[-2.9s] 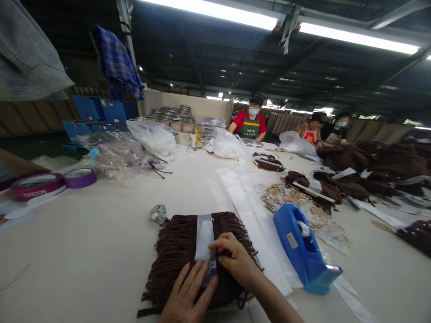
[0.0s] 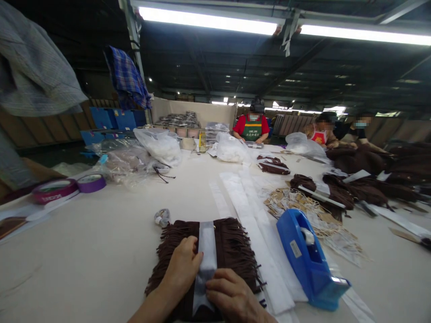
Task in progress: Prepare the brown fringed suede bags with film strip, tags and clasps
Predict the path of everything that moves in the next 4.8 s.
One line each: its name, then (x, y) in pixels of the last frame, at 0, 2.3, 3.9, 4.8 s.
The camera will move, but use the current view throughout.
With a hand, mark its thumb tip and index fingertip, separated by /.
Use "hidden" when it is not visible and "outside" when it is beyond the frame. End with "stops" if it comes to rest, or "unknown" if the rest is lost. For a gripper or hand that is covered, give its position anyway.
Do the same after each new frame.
brown fringed suede bag: (205, 265) (201, 261) (198, 261) (197, 259)
translucent film strip: (206, 265) (200, 282) (205, 259) (205, 254)
left hand: (198, 254)/(203, 246) (197, 306)/(210, 295) (196, 289)/(206, 281) (208, 289)/(213, 274)
right hand: (212, 302)/(205, 300) (211, 281)/(207, 288) (206, 251)/(209, 259) (205, 247)/(211, 244)

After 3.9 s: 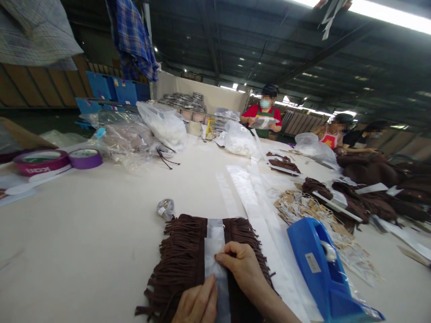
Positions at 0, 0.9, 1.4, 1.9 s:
left hand: (204, 299)/(216, 289) (219, 302)/(224, 282) (217, 300)/(223, 283) (210, 301)/(224, 279)
right hand: (217, 256)/(220, 265) (217, 251)/(222, 248) (214, 240)/(216, 243) (217, 234)/(222, 235)

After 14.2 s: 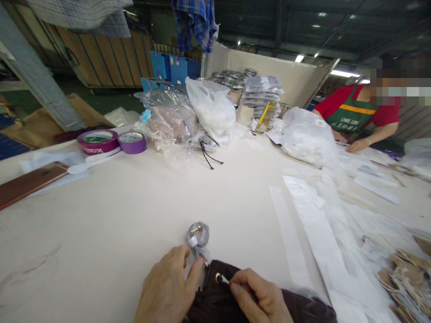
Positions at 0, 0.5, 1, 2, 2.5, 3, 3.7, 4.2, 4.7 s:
brown fringed suede bag: (249, 303) (250, 298) (235, 271) (222, 266) (217, 275) (215, 282) (212, 282) (206, 284) (214, 289)
plastic-wrapped coiled strap with clasp: (198, 236) (213, 229) (212, 215) (211, 216) (219, 222) (220, 226) (219, 227) (215, 226) (214, 227)
left hand: (196, 259)/(194, 267) (205, 243)/(206, 246) (216, 226)/(216, 237) (214, 228)/(212, 233) (213, 236)/(215, 240) (200, 256)/(210, 255) (198, 252)/(204, 261) (187, 247)/(194, 256) (197, 253)/(201, 263)

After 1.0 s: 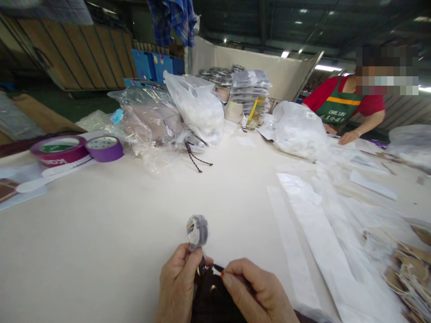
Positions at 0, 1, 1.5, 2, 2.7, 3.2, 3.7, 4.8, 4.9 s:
brown fringed suede bag: (226, 305) (209, 300) (204, 310) (203, 318) (200, 319) outside outside outside outside
plastic-wrapped coiled strap with clasp: (197, 231) (195, 233) (206, 237) (209, 243) (207, 243) (202, 245) (199, 247) (197, 255) (197, 255)
left hand: (202, 245)/(203, 256) (199, 248)/(199, 252) (199, 257)/(203, 261) (186, 283)/(198, 279) (183, 278)/(191, 288) (169, 274)/(177, 284) (180, 281)/(186, 294) (168, 290)/(170, 293) (166, 291)/(168, 295)

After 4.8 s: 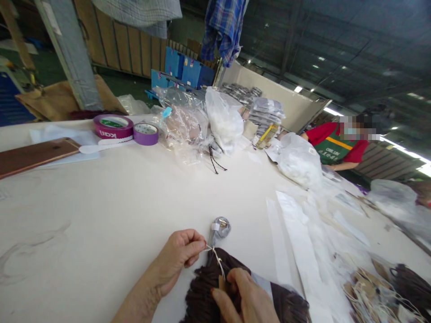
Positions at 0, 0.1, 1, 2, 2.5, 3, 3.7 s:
brown fringed suede bag: (242, 298) (246, 300) outside outside outside outside (251, 310)
translucent film strip: (263, 287) (263, 287) (263, 287) (263, 287) (263, 287) outside hidden
hang tag with string: (222, 284) (221, 287) (228, 293) (203, 272) (171, 254) (151, 260) (143, 265)
left hand: (209, 243)/(204, 249) (209, 244)/(203, 250) (214, 282)/(205, 276) outside/(215, 287) (181, 276)/(172, 262) (154, 250)/(156, 235) (200, 242)/(201, 235)
right hand: (220, 289)/(226, 287) (220, 297)/(224, 289) (231, 288)/(230, 284) (206, 266)/(212, 276) (215, 271)/(207, 275) (249, 277)/(238, 264) (227, 282)/(225, 271)

